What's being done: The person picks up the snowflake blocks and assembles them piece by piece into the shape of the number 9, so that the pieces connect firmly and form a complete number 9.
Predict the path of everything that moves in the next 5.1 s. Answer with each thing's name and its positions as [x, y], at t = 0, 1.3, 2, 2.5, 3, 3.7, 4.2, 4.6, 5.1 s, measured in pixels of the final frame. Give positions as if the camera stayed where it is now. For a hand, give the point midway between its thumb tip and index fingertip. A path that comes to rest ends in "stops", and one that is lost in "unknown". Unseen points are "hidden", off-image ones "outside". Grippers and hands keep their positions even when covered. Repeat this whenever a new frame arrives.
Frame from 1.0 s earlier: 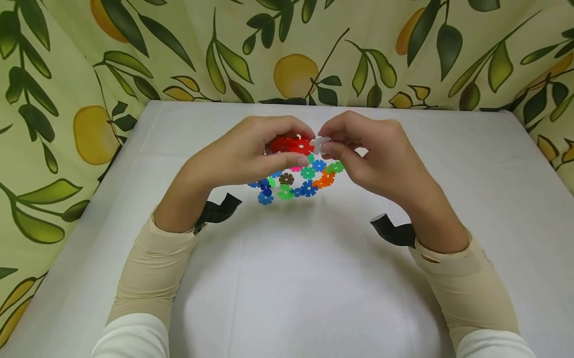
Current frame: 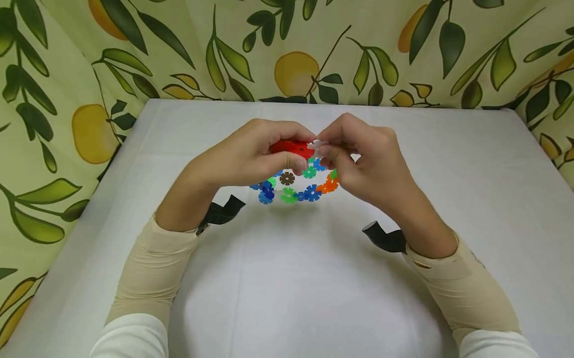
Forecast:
multicolored snowflake block assembly: [294, 173] [285, 141] [297, 149] [303, 151] [304, 151] [317, 130] [321, 136] [323, 143] [329, 143]
white snowflake block: [316, 145] [298, 115] [305, 121] [315, 120] [318, 122] [294, 93] [310, 107] [312, 116] [319, 120]
blue snowflake block: [319, 164] [325, 178] [347, 125] [331, 127] [328, 131] [316, 91] [329, 111] [331, 120] [336, 119]
left hand: [316, 156] [295, 116] [302, 121] [313, 120] [315, 123] [293, 90] [311, 104] [314, 112] [320, 116]
right hand: [324, 145] [328, 180] [354, 119] [338, 122] [336, 124] [358, 110] [359, 114] [353, 118] [359, 109]

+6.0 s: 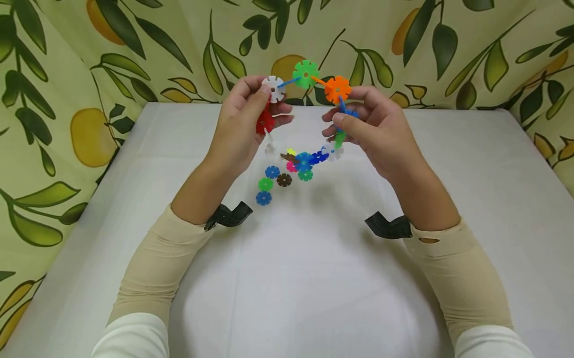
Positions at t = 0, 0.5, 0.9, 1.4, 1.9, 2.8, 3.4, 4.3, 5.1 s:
multicolored snowflake block assembly: [307, 117] [311, 118] [308, 122] [284, 115] [284, 120] [283, 122] [285, 128] [269, 133] [244, 120]
white snowflake block: [273, 88] [276, 92] [274, 100] hidden hidden hidden hidden hidden [207, 122]
blue snowflake block: [288, 84] [292, 84] [285, 94] [258, 97] hidden hidden [247, 125] [232, 124] [199, 114]
green snowflake block: [305, 174] [305, 174] [305, 174] [305, 174] [305, 179] [331, 106] [317, 117] [296, 137] [276, 117]
left hand: [275, 83] [284, 88] [320, 126] [305, 100] [303, 99] [305, 99] [314, 110] [296, 108] [272, 90]
right hand: [342, 103] [345, 102] [336, 107] [326, 114] [307, 182] [336, 113] [329, 119] [302, 142] [324, 131]

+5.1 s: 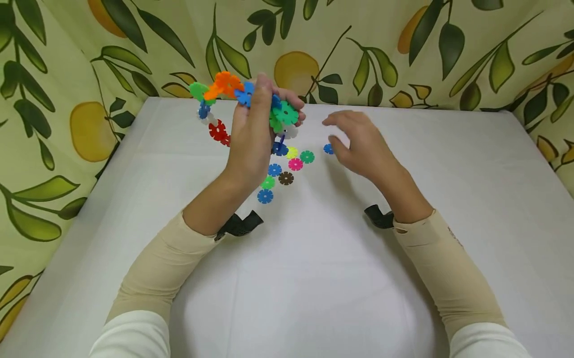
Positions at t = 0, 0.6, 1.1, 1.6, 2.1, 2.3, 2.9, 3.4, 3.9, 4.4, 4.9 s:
multicolored snowflake block assembly: [249, 117] [264, 133] [271, 127] [271, 124] [276, 126] [277, 127] [278, 130] [267, 127] stops
white snowflake block: [212, 118] [222, 127] [231, 133] [230, 130] [232, 131] [233, 132] [234, 148] [230, 144] [226, 141] [229, 140] [231, 139]
blue snowflake block: [204, 110] [222, 132] [233, 121] [229, 120] [234, 125] [236, 126] [235, 137] [228, 136] [225, 129] [227, 128] [228, 125]
green snowflake block: [285, 114] [307, 113] [316, 117] [320, 112] [324, 117] [326, 119] [320, 113] [299, 96] [297, 99] stops
blue snowflake block: [329, 149] [337, 161] [344, 176] [346, 112] [342, 121] [343, 123] [341, 116] [320, 96] [318, 101] [320, 104] [317, 106]
green snowflake block: [307, 156] [307, 156] [307, 156] [307, 156] [307, 156] [307, 156] [307, 156] [307, 156] [311, 156] [337, 177] [342, 180]
left hand: [279, 87] [300, 101] [308, 101] [315, 103] [323, 108] [325, 110] [328, 111] [316, 101] stops
right hand: [328, 129] [337, 166] [345, 177] [347, 121] [345, 128] [344, 129] [342, 121] [332, 118] [303, 178] [338, 180] [345, 183]

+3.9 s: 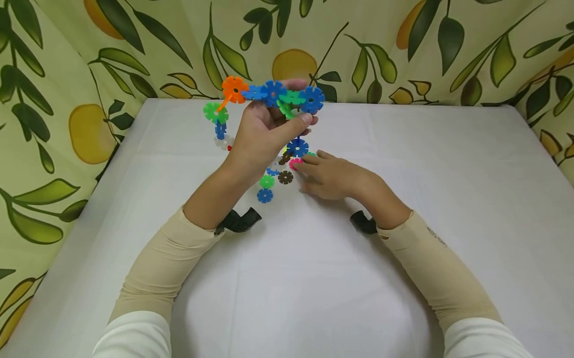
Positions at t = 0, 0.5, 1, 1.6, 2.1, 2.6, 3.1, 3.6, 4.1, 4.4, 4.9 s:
white snowflake block: [222, 141] [225, 141] [227, 139] [221, 140] [219, 137] [214, 133] [214, 136] stops
blue snowflake block: [221, 129] [223, 128] [224, 126] [219, 128] [216, 125] [211, 119] [212, 121] [211, 123] [213, 124] [213, 131] [215, 125]
green snowflake block: [291, 98] [292, 100] [292, 102] [286, 102] [296, 107] [294, 109] [293, 113] [293, 106] [288, 101] [276, 92] [294, 105]
blue snowflake block: [311, 99] [313, 103] [311, 105] [305, 103] [313, 108] [310, 114] [309, 119] [311, 111] [304, 106] [293, 92] [312, 110]
green snowflake block: [309, 155] [336, 175] [341, 179] [332, 110] [326, 115] [323, 122] [319, 129] [325, 121] [321, 112] [312, 97] [324, 119]
left hand: [309, 98] [310, 99] [308, 100] [301, 101] [308, 104] [306, 109] [306, 113] [305, 104] [299, 100] [288, 92] [305, 100]
right hand: [302, 177] [337, 179] [344, 181] [336, 111] [332, 112] [330, 120] [325, 125] [325, 119] [326, 114] [320, 129] [325, 117]

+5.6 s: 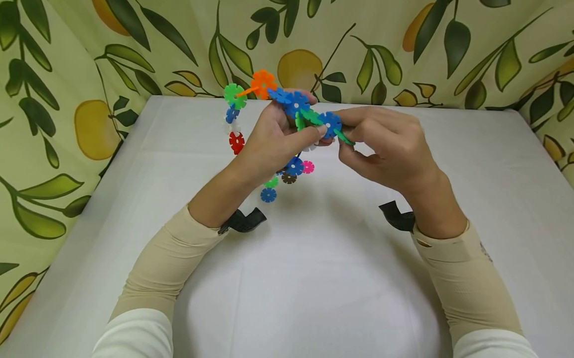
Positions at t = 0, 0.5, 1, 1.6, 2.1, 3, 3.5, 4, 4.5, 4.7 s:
multicolored snowflake block assembly: [272, 126] [276, 126] [221, 95] [263, 131] [257, 131] [276, 139] [288, 137] [320, 135] [321, 142] [301, 149]
white snowflake block: [234, 126] [238, 128] [232, 138] [224, 151] [213, 147] [239, 159] [268, 164] [296, 170] [322, 176] [301, 184]
blue snowflake block: [232, 114] [236, 116] [178, 100] [219, 139] [209, 133] [237, 144] [263, 155] [288, 166] [311, 175] [288, 181]
green snowflake block: [311, 116] [316, 116] [247, 69] [301, 106] [303, 114] [307, 115] [298, 117] [301, 104] [288, 111] [283, 113]
blue snowflake block: [329, 124] [334, 125] [267, 73] [323, 106] [324, 114] [326, 116] [314, 101] [310, 86] [305, 93] [286, 101]
green snowflake block: [343, 137] [347, 139] [383, 118] [339, 127] [332, 131] [335, 129] [330, 111] [330, 81] [323, 86] [304, 96]
left hand: [323, 113] [325, 112] [265, 69] [310, 103] [315, 112] [313, 112] [303, 98] [339, 128] [300, 88] [301, 99]
right hand: [350, 140] [354, 142] [386, 123] [350, 133] [343, 139] [339, 125] [328, 131] [356, 104] [352, 109] [333, 120]

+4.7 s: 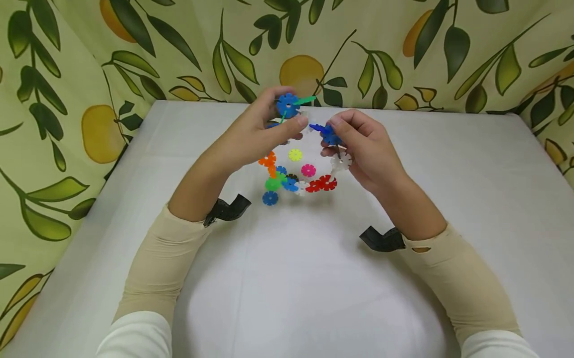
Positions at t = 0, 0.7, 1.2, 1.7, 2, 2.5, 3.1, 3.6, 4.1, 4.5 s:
multicolored snowflake block assembly: [302, 152] [279, 154] [284, 162] [288, 169] [287, 160] [288, 165] [298, 168] [298, 175] stops
white snowflake block: [302, 187] [263, 186] hidden hidden hidden hidden [278, 198] [282, 207] [280, 213] [281, 211]
blue snowflake block: [290, 184] [254, 179] [255, 179] [256, 185] [256, 181] [256, 187] [267, 194] [270, 200] stops
green snowflake block: [284, 117] [279, 130] [274, 140] [278, 145] [274, 137] [281, 141] hidden hidden hidden hidden
blue snowflake block: [288, 105] [281, 114] [290, 133] [294, 136] [290, 126] [296, 130] [302, 135] stops
green snowflake block: [305, 100] [299, 118] [309, 138] [314, 144] [311, 131] [314, 133] [319, 137] [318, 141] stops
pink snowflake block: [309, 170] [309, 170] [321, 172] [333, 174] [342, 130] [338, 130] [339, 135] [339, 139] [338, 141] [333, 138]
left hand: [303, 103] [300, 121] [309, 144] [314, 149] [310, 136] [314, 138] [320, 144] stops
right hand: [333, 124] [309, 164] [314, 183] [333, 175] [349, 130] [347, 128] [347, 132] [343, 133] [342, 135] [339, 130]

